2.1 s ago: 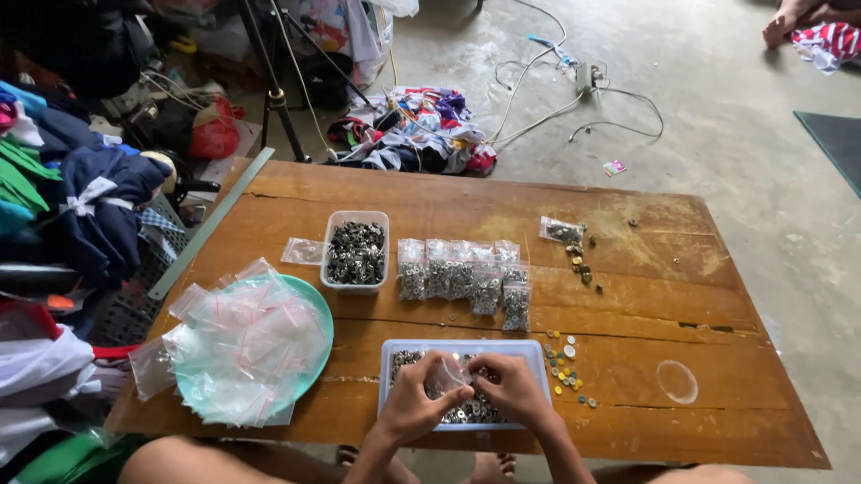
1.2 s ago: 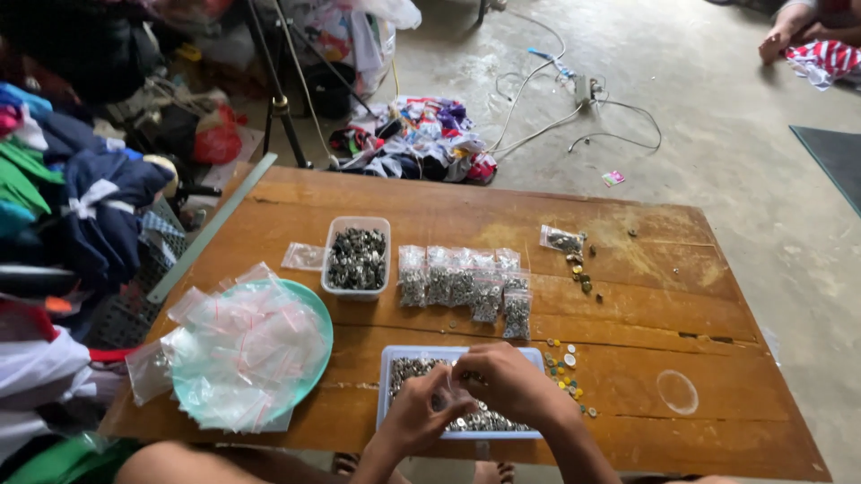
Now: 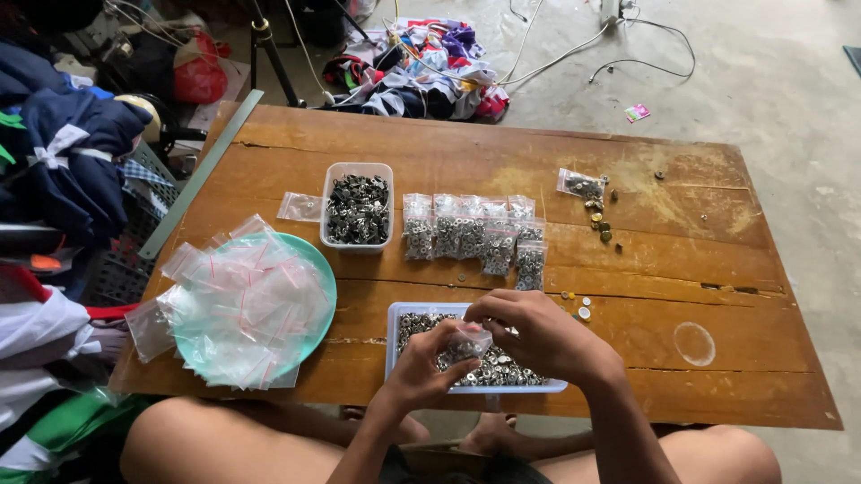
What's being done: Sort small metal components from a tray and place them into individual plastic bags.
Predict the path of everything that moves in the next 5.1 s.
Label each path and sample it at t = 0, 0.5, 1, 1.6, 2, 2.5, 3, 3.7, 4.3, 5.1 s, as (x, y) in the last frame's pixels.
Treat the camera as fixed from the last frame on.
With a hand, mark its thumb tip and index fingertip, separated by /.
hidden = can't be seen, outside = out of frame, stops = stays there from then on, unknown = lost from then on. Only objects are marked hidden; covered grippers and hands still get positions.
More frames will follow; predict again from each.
small clear zip bag: (465, 344) (468, 337) (460, 336) (460, 333) (463, 336) (463, 345) (465, 342) (467, 334) (454, 325) (453, 337)
left hand: (482, 366)/(478, 333) (482, 364)/(477, 333) (476, 352)/(470, 320) (476, 348)/(472, 324) (481, 351)/(467, 339) (482, 354)/(470, 337) (482, 356)/(473, 337) (477, 355)/(475, 324) (470, 338)/(463, 319) (471, 344)/(468, 338)
right hand: (480, 332)/(470, 325) (480, 321)/(471, 314) (480, 344)/(471, 328) (479, 342)/(480, 338) (486, 331)/(486, 329) (471, 338)/(467, 326) (472, 335)/(474, 329) (504, 319)/(497, 309) (473, 361)/(463, 341) (481, 333)/(481, 331)

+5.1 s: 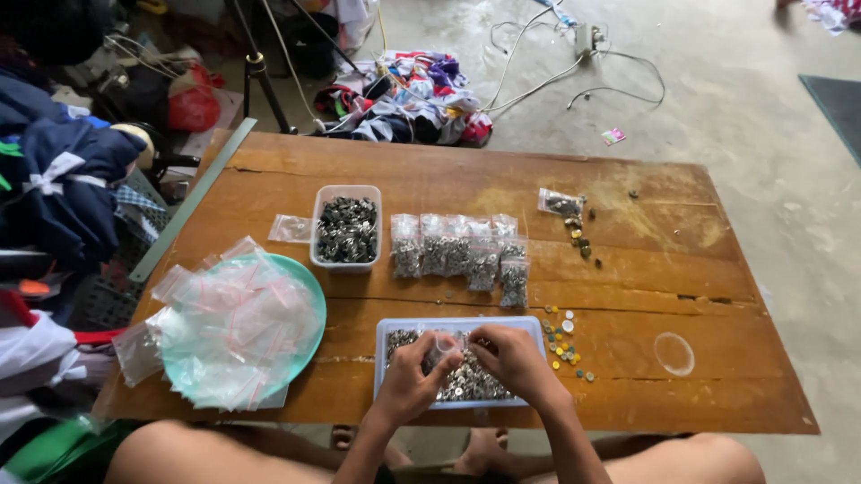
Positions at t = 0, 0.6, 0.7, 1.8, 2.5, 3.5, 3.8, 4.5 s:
small clear zip bag: (443, 351) (455, 364) (456, 365) (457, 363) (449, 346) (441, 347) (446, 359) (450, 361)
left hand: (460, 357)/(457, 353) (472, 378)/(471, 363) (472, 379)/(469, 362) (470, 384)/(469, 356) (464, 363)/(456, 336) (460, 353)/(453, 347) (467, 373)/(460, 359) (470, 373)/(461, 361)
right hand: (471, 349)/(471, 347) (472, 353)/(467, 345) (466, 360)/(463, 357) (472, 348)/(462, 348) (454, 362)/(464, 344) (471, 343)/(466, 335) (465, 349)/(459, 343) (459, 352)/(455, 351)

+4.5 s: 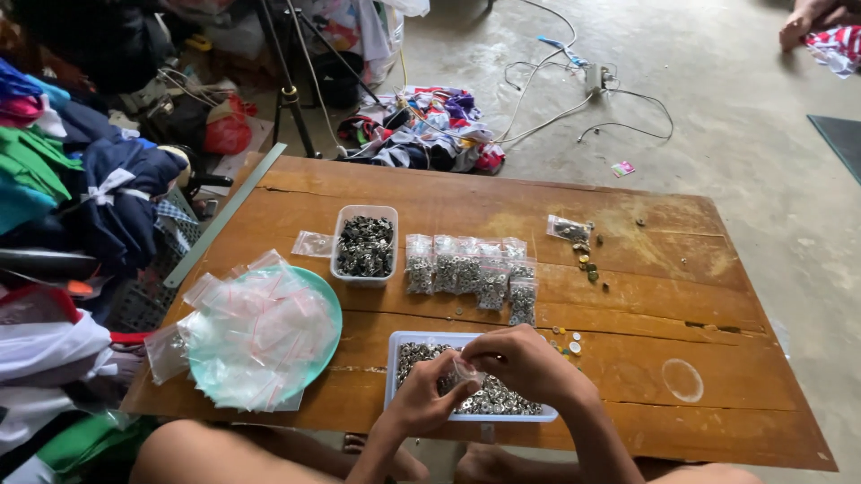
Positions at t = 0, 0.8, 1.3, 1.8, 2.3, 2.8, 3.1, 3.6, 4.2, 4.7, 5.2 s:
small clear zip bag: (460, 375) (436, 347) (448, 357) (448, 359) (448, 359) (459, 367) (465, 371) (470, 371) (473, 376) (461, 366) (459, 367)
left hand: (479, 386)/(470, 376) (447, 363)/(438, 325) (469, 366)/(462, 336) (470, 365)/(465, 348) (468, 360)/(461, 351) (478, 373)/(475, 368) (484, 380)/(478, 365) (488, 390)/(481, 370) (490, 390)/(482, 367) (486, 378)/(475, 363) (482, 376)/(474, 353)
right hand: (469, 365)/(465, 364) (448, 383)/(443, 366) (472, 372)/(465, 354) (479, 364)/(477, 351) (477, 366)/(475, 351) (492, 348)/(488, 334) (477, 368)/(473, 357) (477, 356)/(477, 350) (476, 353)/(470, 351) (495, 356)/(491, 353) (473, 381)/(473, 376)

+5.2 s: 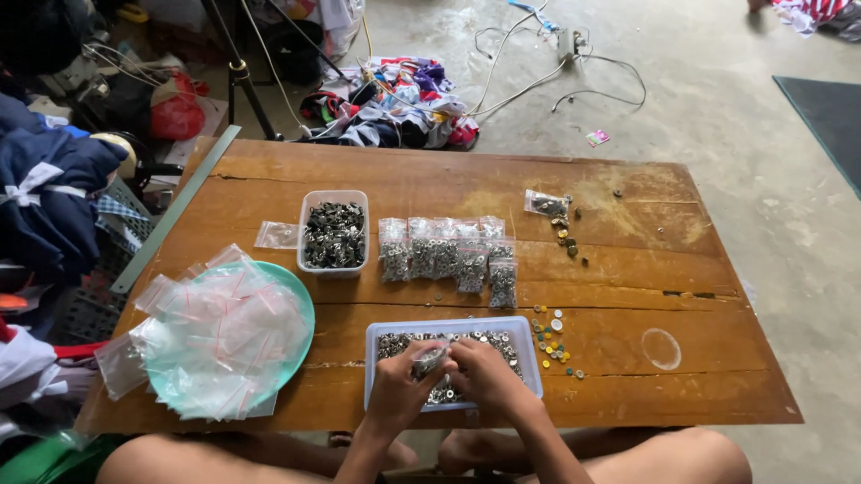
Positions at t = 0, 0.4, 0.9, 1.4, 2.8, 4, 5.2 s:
left hand: (453, 368)/(444, 345) (453, 367)/(447, 346) (449, 360)/(441, 350) (439, 349)/(435, 345) (461, 374)/(452, 362) (466, 388)/(465, 351) (452, 375)/(456, 376)

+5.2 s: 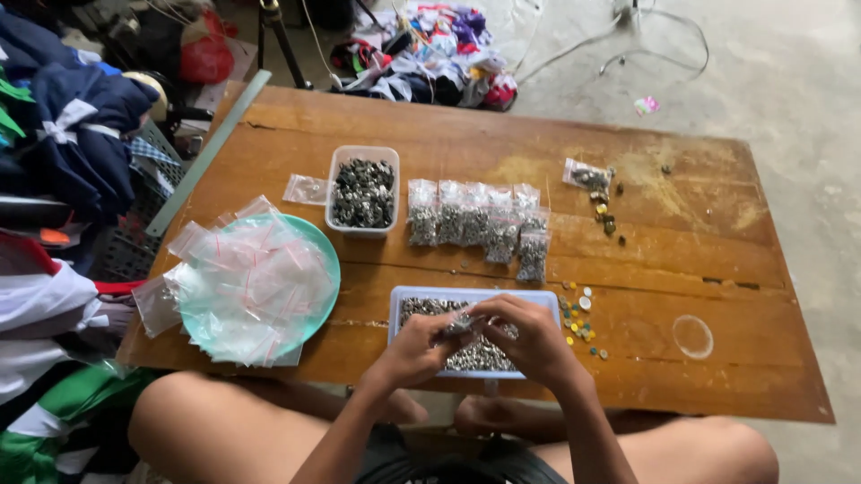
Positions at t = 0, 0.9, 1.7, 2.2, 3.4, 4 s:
left hand: (472, 339)/(476, 341) (476, 337)/(473, 319) (479, 340)/(475, 307) (478, 335)/(477, 313) (480, 334)/(463, 303) (472, 323)/(463, 311)
right hand: (479, 329)/(466, 313) (481, 321)/(468, 312) (482, 312)/(473, 309) (482, 308)/(474, 305) (471, 329)/(474, 331) (473, 323)/(471, 319)

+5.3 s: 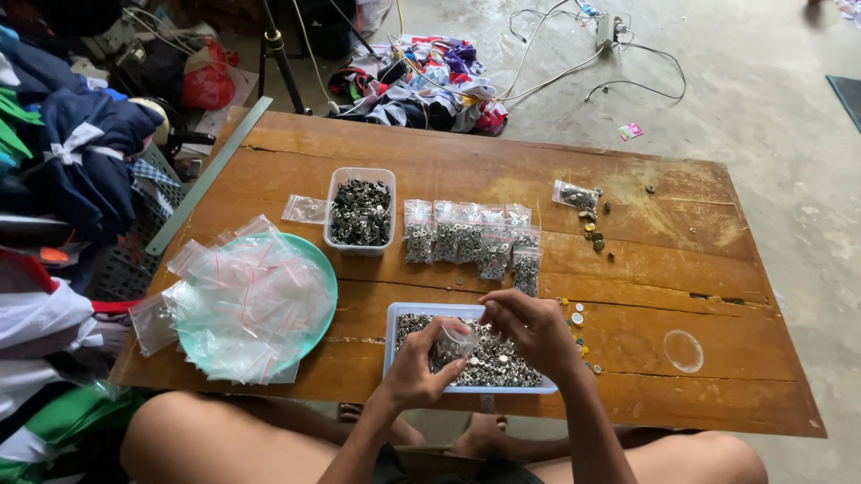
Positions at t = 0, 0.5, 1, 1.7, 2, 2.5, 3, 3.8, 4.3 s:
small clear zip bag: (455, 343) (457, 341) (445, 336) (455, 343) (455, 340) (459, 345) (445, 339) (440, 341) (438, 335)
left hand: (463, 363)/(467, 335) (477, 361)/(471, 331) (466, 343)/(460, 332) (477, 358)/(466, 331) (468, 363)/(465, 337) (468, 364)/(470, 331) (470, 343)/(463, 330) (464, 342)/(458, 331) (461, 334)/(455, 324)
right hand: (488, 312)/(480, 306) (470, 358)/(450, 343) (478, 331)/(477, 327) (472, 330)/(454, 325) (475, 325)/(458, 320) (497, 316)/(482, 313) (480, 356)/(478, 344) (492, 340)/(506, 357) (463, 342)/(453, 327)

